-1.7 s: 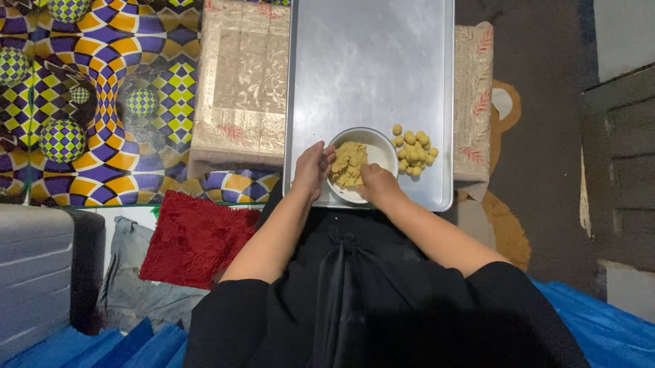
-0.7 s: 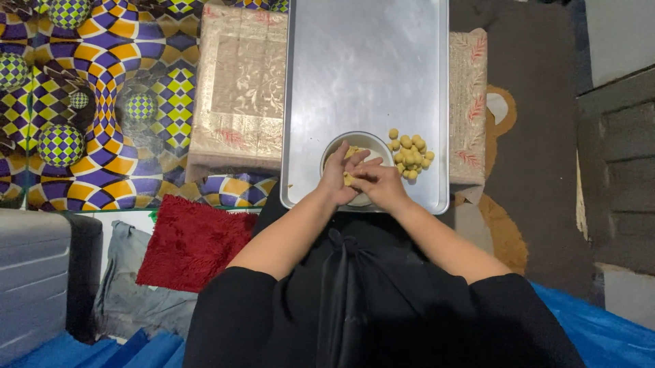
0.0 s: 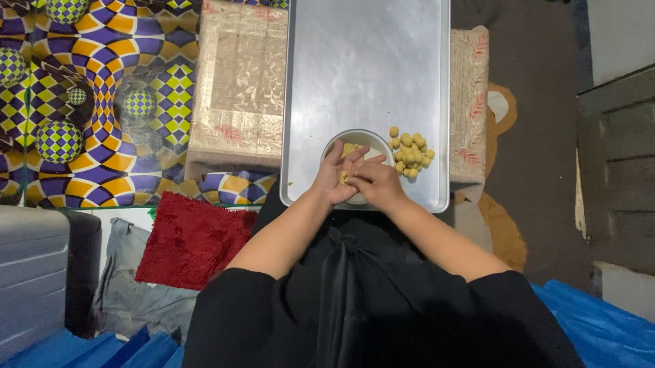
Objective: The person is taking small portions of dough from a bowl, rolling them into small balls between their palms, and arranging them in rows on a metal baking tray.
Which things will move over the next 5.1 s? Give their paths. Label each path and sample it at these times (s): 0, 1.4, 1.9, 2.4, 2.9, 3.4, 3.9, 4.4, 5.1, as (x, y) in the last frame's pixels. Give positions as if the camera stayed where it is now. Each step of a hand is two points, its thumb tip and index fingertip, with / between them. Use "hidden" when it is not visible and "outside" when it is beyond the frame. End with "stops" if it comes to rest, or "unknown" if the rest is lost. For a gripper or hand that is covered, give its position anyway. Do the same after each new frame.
left hand: (335, 139)/(366, 148) (319, 142)/(368, 149) (329, 151)/(368, 150) (345, 158)/(361, 136) (323, 144)/(362, 150) (318, 139)/(365, 148) (324, 137)/(379, 157) (329, 143)/(370, 153) (319, 143)/(369, 156)
right hand: (348, 179)/(349, 174) (344, 200)/(354, 140) (340, 167)/(375, 127) (335, 206)/(355, 143) (344, 183)/(358, 136) (332, 195)/(348, 145) (346, 164)/(373, 123) (342, 174)/(372, 126) (346, 182)/(366, 134)

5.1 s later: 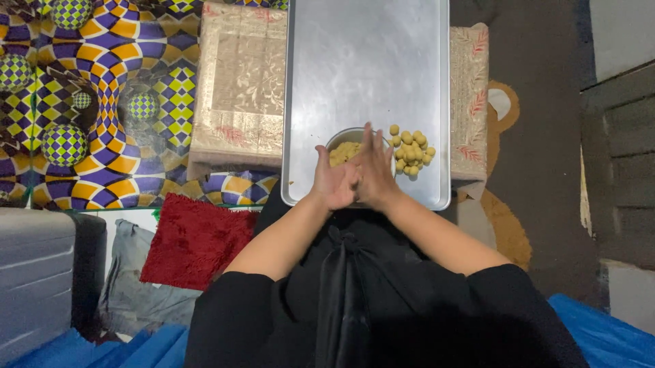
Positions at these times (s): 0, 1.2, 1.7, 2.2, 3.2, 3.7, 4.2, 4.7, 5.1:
left hand: (315, 142)/(366, 154) (319, 137)/(367, 151) (321, 138)/(367, 154) (326, 143)/(376, 156) (315, 142)/(363, 151) (318, 144)/(368, 158) (322, 145)/(374, 161) (325, 142)/(369, 158) (303, 146)/(345, 150)
right hand: (343, 181)/(363, 132) (333, 189)/(350, 146) (343, 172)/(365, 132) (346, 168)/(364, 126) (331, 206)/(340, 170) (342, 182)/(353, 143) (345, 174)/(361, 130) (345, 172)/(350, 135) (341, 195)/(330, 180)

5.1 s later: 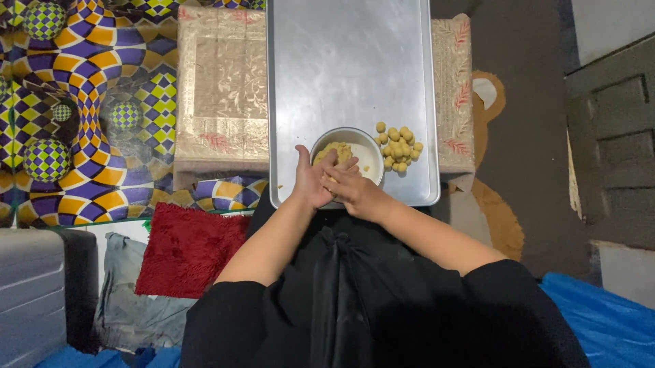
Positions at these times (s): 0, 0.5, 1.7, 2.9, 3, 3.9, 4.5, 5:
small yellow dough ball: (334, 180) (384, 144) hidden hidden hidden hidden hidden hidden
small yellow dough ball: hidden hidden hidden (355, 160) (354, 155) (334, 174) hidden hidden
left hand: (291, 147)/(334, 149) (303, 138)/(307, 139) (308, 148)/(305, 143) (313, 146)/(310, 141) (315, 143)/(316, 140) (332, 146)/(347, 147) (309, 146)/(344, 145) (313, 171)/(332, 140)
right hand: (332, 195)/(321, 181) (383, 146)/(387, 138) (341, 177)/(346, 159) (358, 167)/(354, 156) (360, 163)/(356, 153) (337, 175)/(340, 168) (326, 170)/(325, 132) (315, 193)/(328, 146)

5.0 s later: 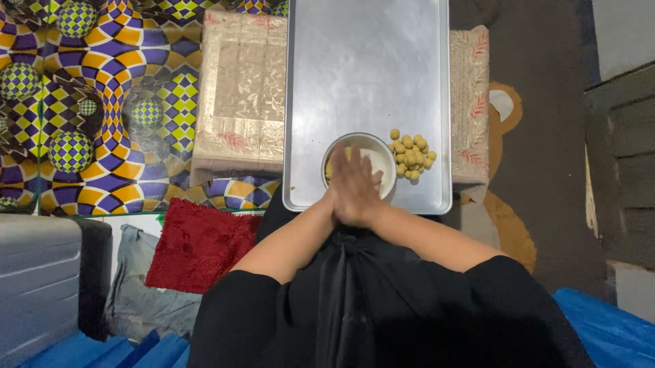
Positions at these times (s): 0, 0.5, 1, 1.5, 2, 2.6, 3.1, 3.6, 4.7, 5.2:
small yellow dough ball: hidden hidden hidden (356, 187) hidden hidden hidden (350, 174) hidden hidden
left hand: (327, 172)/(346, 143) (327, 154)/(363, 153) (317, 145)/(361, 155) (321, 146)/(372, 156) (337, 152)/(370, 159) (324, 152)/(366, 156) (321, 147)/(368, 159) (334, 154)/(379, 163) (320, 152)/(365, 159) (325, 158)/(367, 170)
right hand: (327, 195)/(342, 149) (329, 214)/(342, 160) (339, 207)/(350, 158) (341, 190)/(363, 143) (343, 180)/(366, 137) (332, 215)/(340, 163) (340, 205)/(345, 164) (337, 188)/(352, 137) (344, 206)/(345, 164) (342, 183)/(355, 141)

